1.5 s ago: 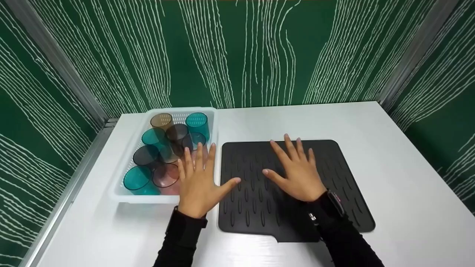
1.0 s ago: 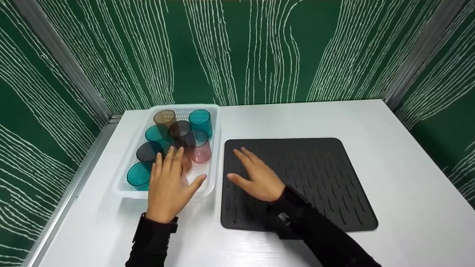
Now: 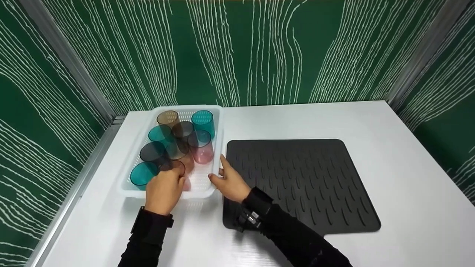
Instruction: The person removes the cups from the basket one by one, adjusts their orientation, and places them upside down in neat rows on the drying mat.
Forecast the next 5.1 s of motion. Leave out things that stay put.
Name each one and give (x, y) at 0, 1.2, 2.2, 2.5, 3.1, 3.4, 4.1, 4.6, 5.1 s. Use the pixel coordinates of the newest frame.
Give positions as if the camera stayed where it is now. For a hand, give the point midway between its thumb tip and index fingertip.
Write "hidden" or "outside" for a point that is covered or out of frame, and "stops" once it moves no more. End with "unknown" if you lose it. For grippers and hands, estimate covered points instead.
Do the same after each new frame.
pink translucent cup: (177, 176) (191, 151) (256, 156) (262, 148) (252, 141) (247, 146) stops
left hand: (192, 177) (200, 155) (257, 168) (254, 170) (257, 204) (257, 214) stops
right hand: (226, 163) (244, 148) (275, 140) (278, 131) (259, 130) (252, 136) (245, 140) (244, 140) (246, 134)

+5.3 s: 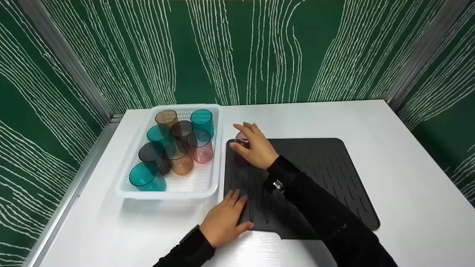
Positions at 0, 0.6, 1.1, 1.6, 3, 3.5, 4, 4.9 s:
amber translucent cup: (180, 158) (180, 158) (180, 158) (181, 159) (206, 139) (240, 148) (252, 155) (296, 135)
left hand: (259, 209) (230, 168) (203, 144) (197, 157) (217, 138) (240, 149) (253, 160) (263, 203)
right hand: (244, 134) (235, 150) (226, 163) (226, 164) (234, 146) (261, 132) (269, 139) (305, 122)

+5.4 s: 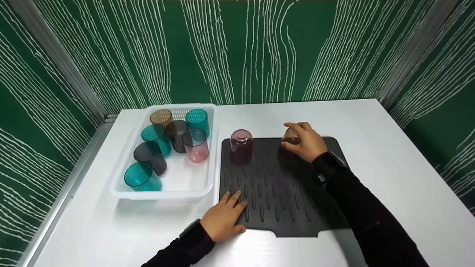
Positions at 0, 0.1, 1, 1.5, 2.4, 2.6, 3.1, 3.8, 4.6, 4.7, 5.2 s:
teal translucent cup: (142, 178) (142, 178) (142, 178) (142, 178) (142, 178) (142, 178) (142, 178) (144, 178) (154, 166) (158, 163) (192, 151)
left hand: (255, 215) (255, 215) (255, 214) (255, 214) (227, 180) (204, 172) (171, 170) (159, 179) (165, 169) (170, 165) (198, 154)
right hand: (294, 133) (292, 133) (286, 134) (285, 131) (245, 139) (237, 149) (225, 161) (218, 162) (220, 163) (221, 163) (234, 141)

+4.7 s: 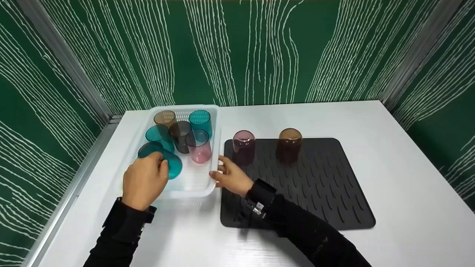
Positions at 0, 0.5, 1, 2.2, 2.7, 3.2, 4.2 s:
teal translucent cup: (161, 162) (195, 150) (233, 159) (310, 125) (326, 137) (326, 147) (324, 146)
left hand: (173, 165) (201, 154) (228, 162) (260, 208) (257, 214) stops
right hand: (223, 164) (237, 141) (250, 139) (325, 109) (335, 122) (330, 132) (327, 131)

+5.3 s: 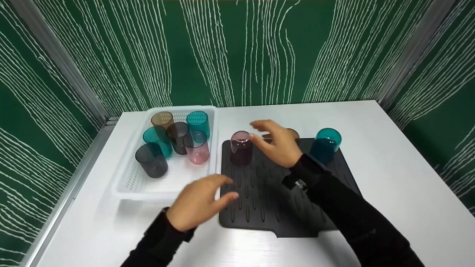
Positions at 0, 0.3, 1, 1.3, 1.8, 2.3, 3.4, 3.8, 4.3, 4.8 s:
dark gray translucent cup: (151, 160) (151, 160) (152, 161) (153, 162) (155, 159) (169, 141) (240, 151) (248, 153) (251, 152) (244, 165)
left hand: (244, 187) (214, 154) (171, 159) (165, 160) (160, 150) (171, 134) (231, 154) (239, 161) (253, 192) (245, 216)
right hand: (261, 130) (240, 147) (222, 172) (223, 174) (222, 174) (223, 175) (257, 134) (263, 138) (260, 139) (247, 153)

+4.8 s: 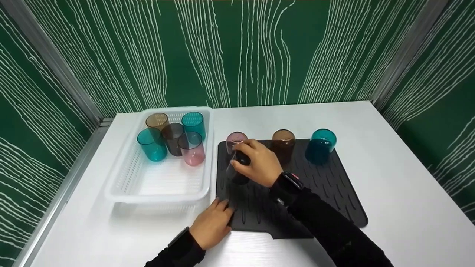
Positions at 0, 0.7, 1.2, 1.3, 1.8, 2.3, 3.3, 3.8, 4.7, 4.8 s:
dark gray translucent cup: (240, 166) (238, 175) stops
left hand: (241, 217) (240, 217) (240, 217) (240, 217) (243, 219) (242, 208) (205, 138) (207, 150) (202, 141) (201, 139)
right hand: (242, 154) (236, 166) (235, 168) (235, 168) (234, 167) (226, 155) (214, 167) stops

